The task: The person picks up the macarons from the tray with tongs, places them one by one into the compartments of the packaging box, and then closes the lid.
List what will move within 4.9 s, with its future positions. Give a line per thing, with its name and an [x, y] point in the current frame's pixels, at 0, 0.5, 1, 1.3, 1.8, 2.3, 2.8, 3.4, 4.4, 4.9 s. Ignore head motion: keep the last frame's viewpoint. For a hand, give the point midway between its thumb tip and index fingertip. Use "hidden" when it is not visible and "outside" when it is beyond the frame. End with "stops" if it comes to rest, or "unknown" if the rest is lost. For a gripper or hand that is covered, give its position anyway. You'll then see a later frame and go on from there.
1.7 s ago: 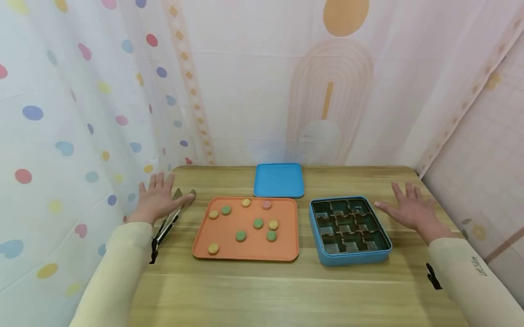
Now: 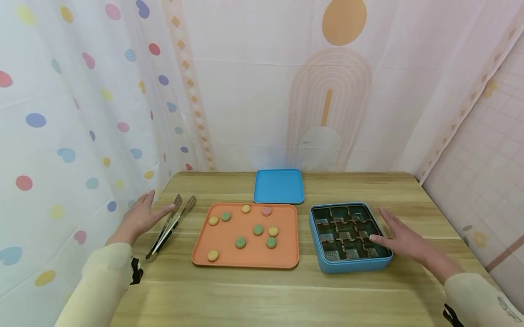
metal tongs: [169, 228] [169, 228] [169, 228] [169, 228] [169, 228] [169, 228] [170, 227] [171, 224] [169, 211] [179, 200]
left hand: [153, 197] [149, 201] [144, 210] [144, 214] [147, 220] [152, 224] [156, 229] [157, 230] [156, 222] [164, 209]
right hand: [362, 221] [361, 229] [361, 236] stops

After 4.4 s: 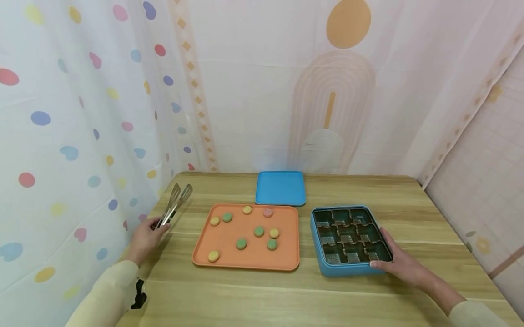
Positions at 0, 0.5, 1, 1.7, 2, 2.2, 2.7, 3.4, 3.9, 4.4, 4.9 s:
metal tongs: [170, 211] [181, 199] [189, 196] [204, 206] [213, 213] [218, 218] [223, 230] [230, 233] [229, 231] [229, 227] [240, 221]
green macaron: [260, 232] [260, 232] [260, 232] [260, 232] [260, 232] [260, 232] [260, 232] [260, 232] [255, 225] [255, 220] [266, 214]
left hand: [158, 221] [166, 208] [174, 206] [185, 215] [193, 222] [195, 226] [200, 234] [206, 240] [205, 239] [205, 234] [216, 228]

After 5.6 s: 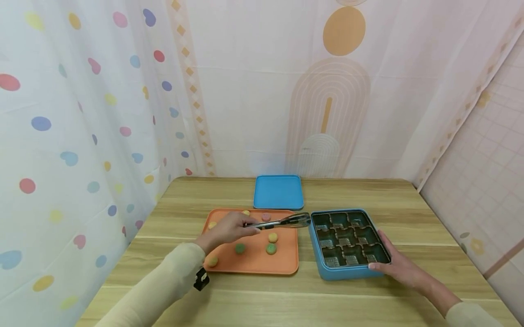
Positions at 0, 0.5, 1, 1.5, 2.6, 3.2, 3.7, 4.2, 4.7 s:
metal tongs: [277, 223] [299, 235] [305, 243] [305, 242] [284, 223] [258, 211] [247, 216] [241, 222] [244, 229]
green macaron: [302, 220] [328, 235] [333, 245] hidden [331, 262] stops
left hand: [249, 230] [270, 238] [276, 246] [275, 245] [257, 229] [234, 216] [223, 220] [217, 228] [219, 233]

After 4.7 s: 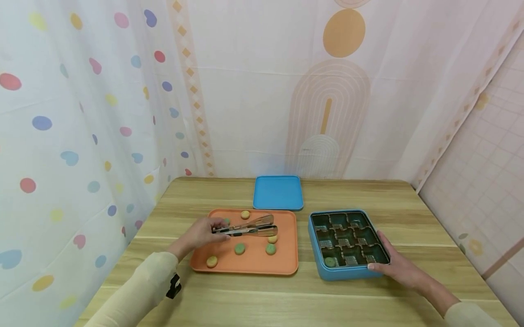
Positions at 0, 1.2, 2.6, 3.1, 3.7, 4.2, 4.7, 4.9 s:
metal tongs: [244, 230] [244, 234] [257, 222] [278, 220] [308, 230] [324, 243] [323, 242] [318, 238]
yellow macaron: [273, 239] [270, 234] [283, 218] [304, 218] [337, 228] [352, 247] [349, 260] [349, 260]
left hand: [219, 234] [218, 239] [232, 227] [250, 226] [278, 235] [292, 245] [289, 244] [285, 241]

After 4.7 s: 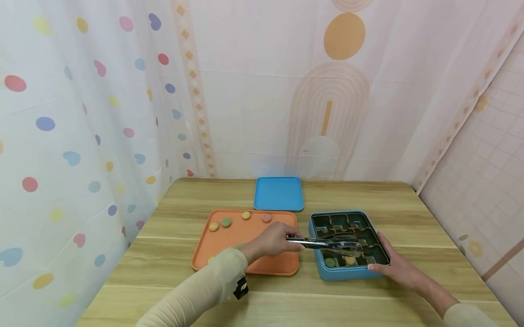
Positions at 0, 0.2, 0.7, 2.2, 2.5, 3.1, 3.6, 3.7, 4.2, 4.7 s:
metal tongs: [323, 243] [319, 239] [296, 222] [245, 225] [244, 228] [243, 240] [242, 245] [242, 245] [242, 243] [243, 240]
green macaron: [271, 249] [271, 249] [271, 249] [271, 249] [271, 249] [271, 249] [271, 249] [271, 249] [268, 243] [268, 236]
left hand: [291, 245] [287, 241] [267, 228] [220, 230] [219, 234] [216, 244] [217, 249] [217, 250] [216, 249] [217, 245]

